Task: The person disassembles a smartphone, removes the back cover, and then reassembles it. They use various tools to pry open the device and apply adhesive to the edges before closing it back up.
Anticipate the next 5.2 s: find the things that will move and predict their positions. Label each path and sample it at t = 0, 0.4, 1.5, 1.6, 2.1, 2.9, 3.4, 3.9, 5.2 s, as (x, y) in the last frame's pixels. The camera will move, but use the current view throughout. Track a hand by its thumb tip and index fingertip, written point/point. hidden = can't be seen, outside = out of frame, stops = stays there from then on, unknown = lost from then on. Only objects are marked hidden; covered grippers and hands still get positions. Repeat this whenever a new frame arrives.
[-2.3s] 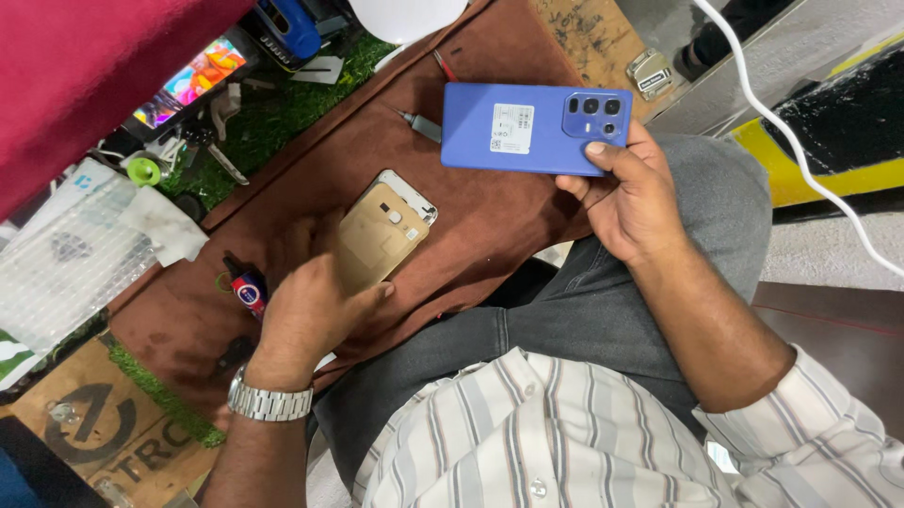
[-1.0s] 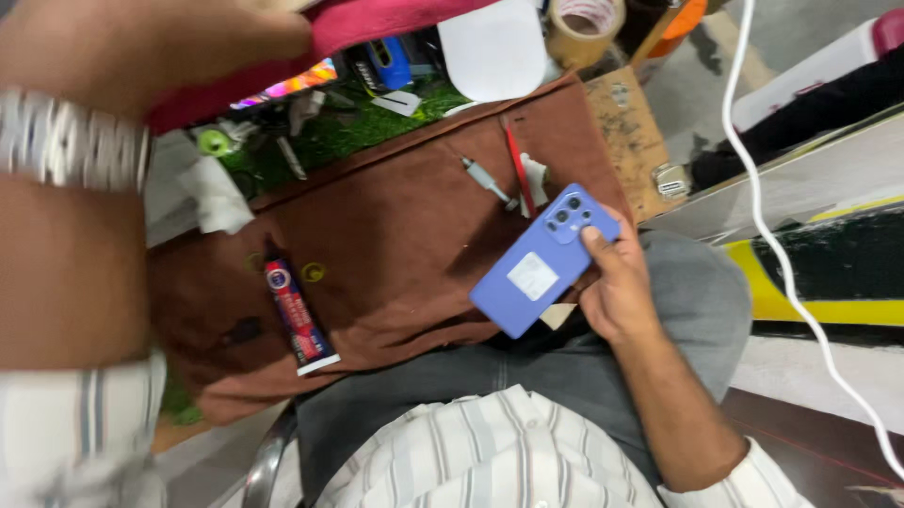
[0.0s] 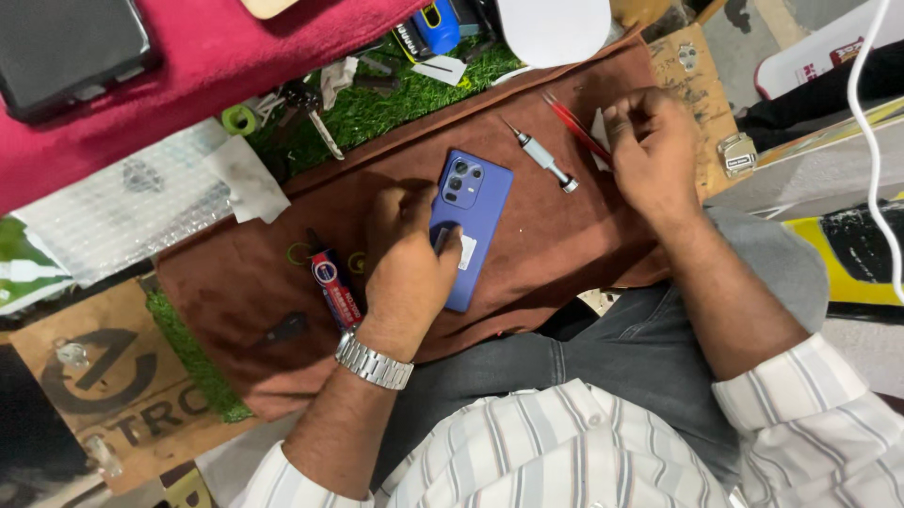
small white wipe: (600, 138) (601, 130) (470, 222) (462, 218) (504, 229) (481, 188) (466, 160) (466, 197) (460, 201)
translucent squeeze bottle: hidden hidden outside outside (553, 283) (589, 257) (629, 193) (607, 155) outside
thin clear nozzle cap: hidden hidden hidden hidden (533, 239) (531, 30) outside hidden hidden
left hand: (458, 233)/(436, 186) (470, 233)/(447, 186) (482, 232)/(482, 213) (473, 234)/(465, 199) (539, 264)/(542, 255) outside (483, 158)/(488, 109) (489, 217)/(470, 160) (482, 223)/(461, 165)
right hand: (611, 110)/(620, 115) (612, 125)/(612, 112) outside outside (564, 286)/(516, 269) (585, 248)/(558, 224) (611, 222)/(618, 161) (618, 181)/(579, 117) outside

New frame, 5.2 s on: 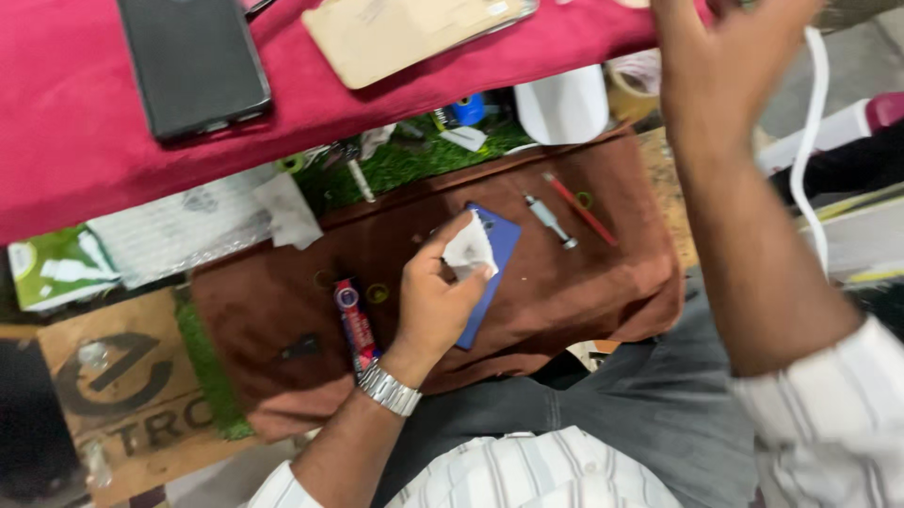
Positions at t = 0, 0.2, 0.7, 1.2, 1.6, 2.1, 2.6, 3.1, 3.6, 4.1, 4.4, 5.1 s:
blue smartphone: (482, 278) (482, 278) (477, 265) (478, 269) (479, 268) (482, 265) (476, 273) (482, 266) (472, 261) (465, 290) (481, 318) (450, 313)
small white wipe: (470, 248) (475, 250) (548, 267) (496, 234) (498, 228) (482, 256) (484, 217) (519, 271) (544, 227) (535, 225) stops
left hand: (489, 270)/(474, 217) (491, 277)/(477, 222) (502, 303)/(454, 232) (485, 318)/(455, 243) (484, 319)/(459, 248) (487, 318)/(456, 247) (491, 318)/(457, 246) (491, 318)/(454, 240) (471, 250)/(450, 234) (427, 243)/(498, 298) (456, 251)/(505, 340) (465, 258)/(493, 348)
right hand: (657, 23)/outside (529, 210)/(528, 226) (543, 269)/(547, 267) (512, 266)/(496, 236) (516, 260)/(503, 229) (500, 284)/(488, 251) (504, 261)/(492, 232) (538, 280)/(523, 267) (553, 257)/(554, 245) (506, 185)/(506, 169) (428, 139)/(435, 128) (344, 164)/(345, 153)

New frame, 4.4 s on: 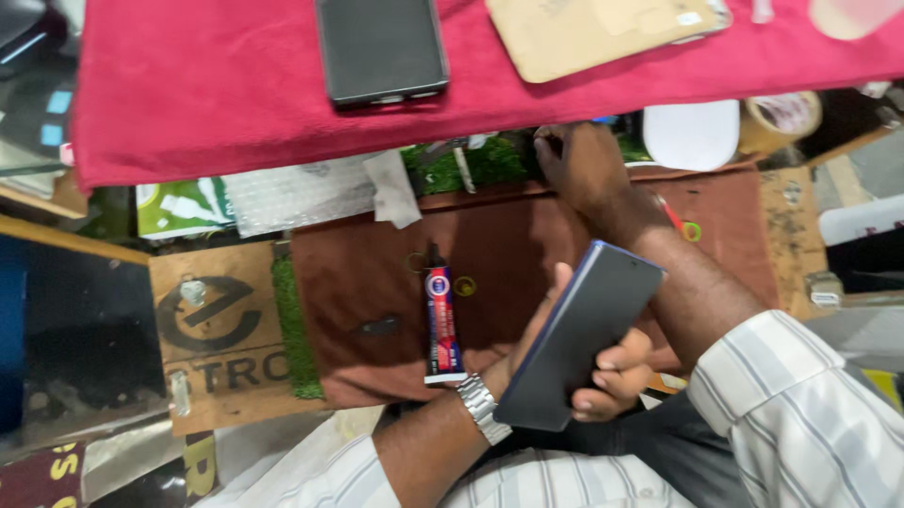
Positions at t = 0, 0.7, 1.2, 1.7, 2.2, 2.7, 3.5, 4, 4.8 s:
blue smartphone: (581, 336) (565, 332) (574, 339) (552, 316) (600, 310) (657, 338) (735, 370) (695, 353) (700, 350)
thin metal pry blade: hidden hidden hidden (570, 141) (708, 297) (795, 333) (821, 321) (838, 312) (797, 312)
left hand: (551, 260)/(589, 361) (564, 269)/(576, 366) (584, 282)/(579, 374) (544, 258)/(578, 314) (623, 284)/(622, 261) (677, 291)/(675, 260) (693, 282)/(745, 301) (719, 313)/(719, 282) (729, 320)/(737, 301)
right hand: (532, 138)/(540, 127) (448, 150)/(451, 139) (456, 166)/(455, 153) (582, 157)/(585, 146) (709, 313)/(728, 288) (808, 353)/(808, 334) (804, 313)/(788, 297) (836, 335)/(868, 303) (791, 339)/(810, 319)

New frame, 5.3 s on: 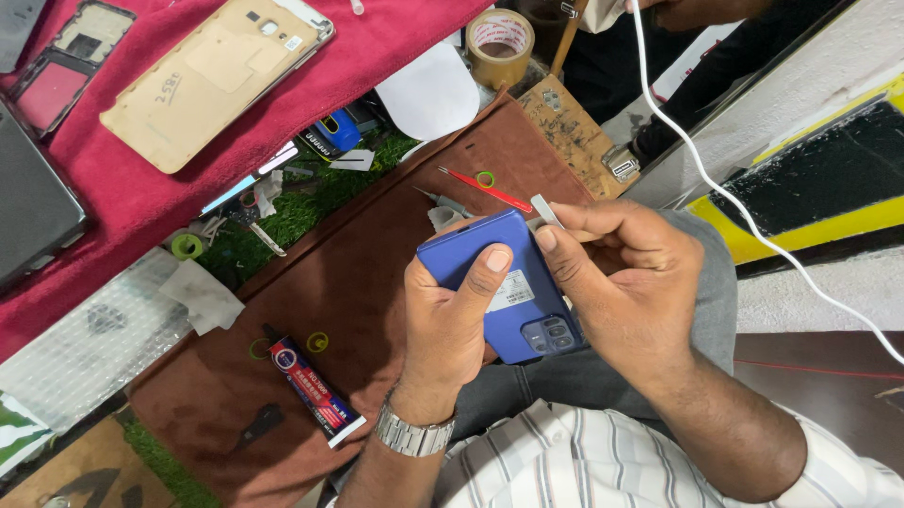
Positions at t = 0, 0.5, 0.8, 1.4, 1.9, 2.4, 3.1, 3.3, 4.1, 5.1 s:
blue smartphone: (501, 286) (498, 282) (494, 278) (487, 280) (490, 310) (494, 313) (508, 291) (517, 281) (491, 265) (489, 283)
translucent squeeze bottle: outside outside outside outside outside outside outside outside outside (579, 153)
thin metal pry blade: (542, 214) (540, 209) (538, 208) (543, 217) (545, 236) (542, 230) (530, 199) (525, 181) (479, 157) (480, 178)
left hand: (500, 252)/(507, 227) (502, 249)/(505, 223) (505, 250)/(499, 222) (510, 261)/(499, 240) (498, 276)/(501, 260) (498, 261)/(510, 252) (485, 224)/(507, 216) (480, 212)/(505, 203) (440, 200)/(471, 188) (379, 214)/(475, 196)
right hand: (549, 237)/(554, 213) (544, 234)/(550, 213) (541, 228)/(549, 209) (545, 238)/(549, 225) (555, 253)/(548, 240) (548, 249)/(545, 243) (484, 178)/(472, 176) (379, 223)/(375, 204) (265, 228)/(260, 184) (590, 179)/(586, 108)

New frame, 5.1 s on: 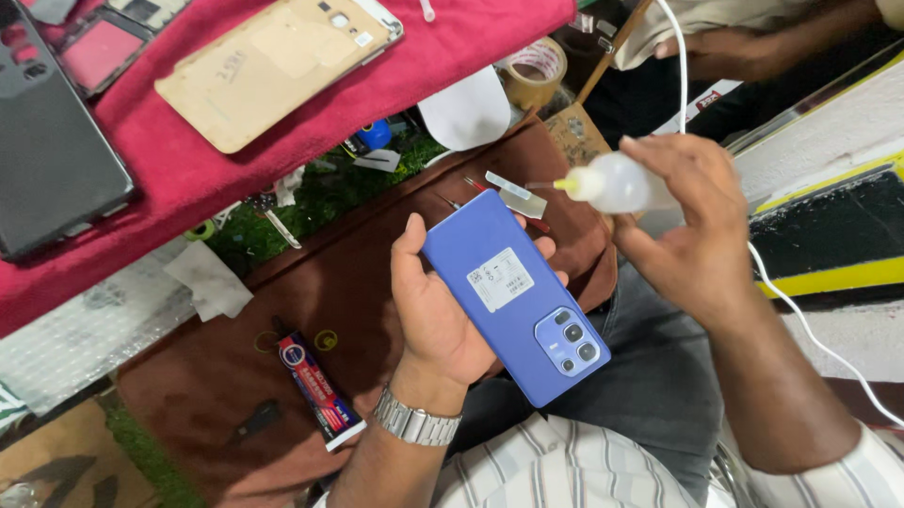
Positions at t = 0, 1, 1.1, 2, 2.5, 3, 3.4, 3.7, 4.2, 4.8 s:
blue smartphone: (514, 298) (532, 309) (533, 309) (538, 310) (536, 311) (531, 307) (528, 309) (521, 305) (523, 312) (516, 307)
translucent squeeze bottle: (621, 183) (657, 193) (654, 193) (647, 192) (592, 56) hidden hidden hidden hidden hidden
thin metal pry blade: (517, 195) (541, 212) (542, 212) (542, 210) (537, 210) (535, 210) (550, 223) (548, 225) (552, 232) (546, 236)
left hand: (410, 217)/(511, 211) (439, 224)/(529, 224) (439, 224)/(530, 226) (441, 225)/(529, 222) (441, 226)/(528, 228) (435, 227)/(520, 222) (452, 221)/(531, 232) (514, 237)/(531, 232) (507, 238)/(528, 243) (502, 234)/(522, 237)
right hand: (618, 209)/(629, 141) (669, 225)/(651, 165) (670, 223)/(651, 167) (659, 220)/(647, 157) (577, 53)/(585, 23) (557, 61)/(557, 60) (563, 224)/(543, 220) (564, 232)/(551, 219) (564, 242)/(554, 233) (559, 245)/(551, 235)

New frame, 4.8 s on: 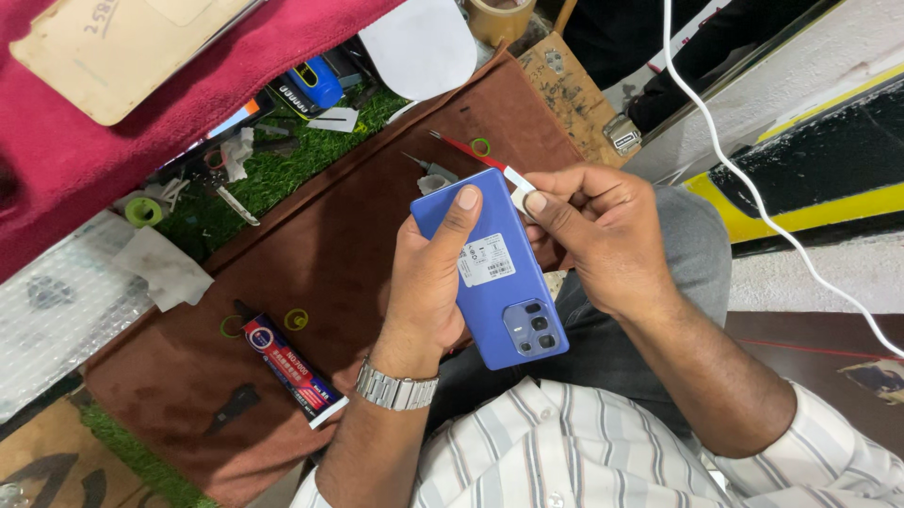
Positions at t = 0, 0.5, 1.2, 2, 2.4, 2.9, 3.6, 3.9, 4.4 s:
blue smartphone: (490, 270) (485, 268) (496, 272) (489, 283) (489, 280) (484, 271) (475, 271) (477, 266) (469, 266)
thin metal pry blade: (520, 189) (519, 201) (528, 184) (537, 195) (530, 193) (527, 197) (524, 221) (526, 213) (520, 209)
left hand: (467, 192)/(493, 192) (458, 192)/(480, 198) (486, 200)/(506, 194) (493, 213)/(517, 213) (482, 205)/(504, 207) (475, 199)/(498, 194) (460, 196)/(483, 203) stops
right hand: (535, 198)/(526, 188) (533, 214)/(525, 205) (540, 193)/(529, 179) (539, 210)/(531, 201) (538, 209)/(528, 199) (536, 214)/(529, 203) (532, 235)/(529, 226) (533, 227)/(528, 215) (524, 226)/(516, 220)

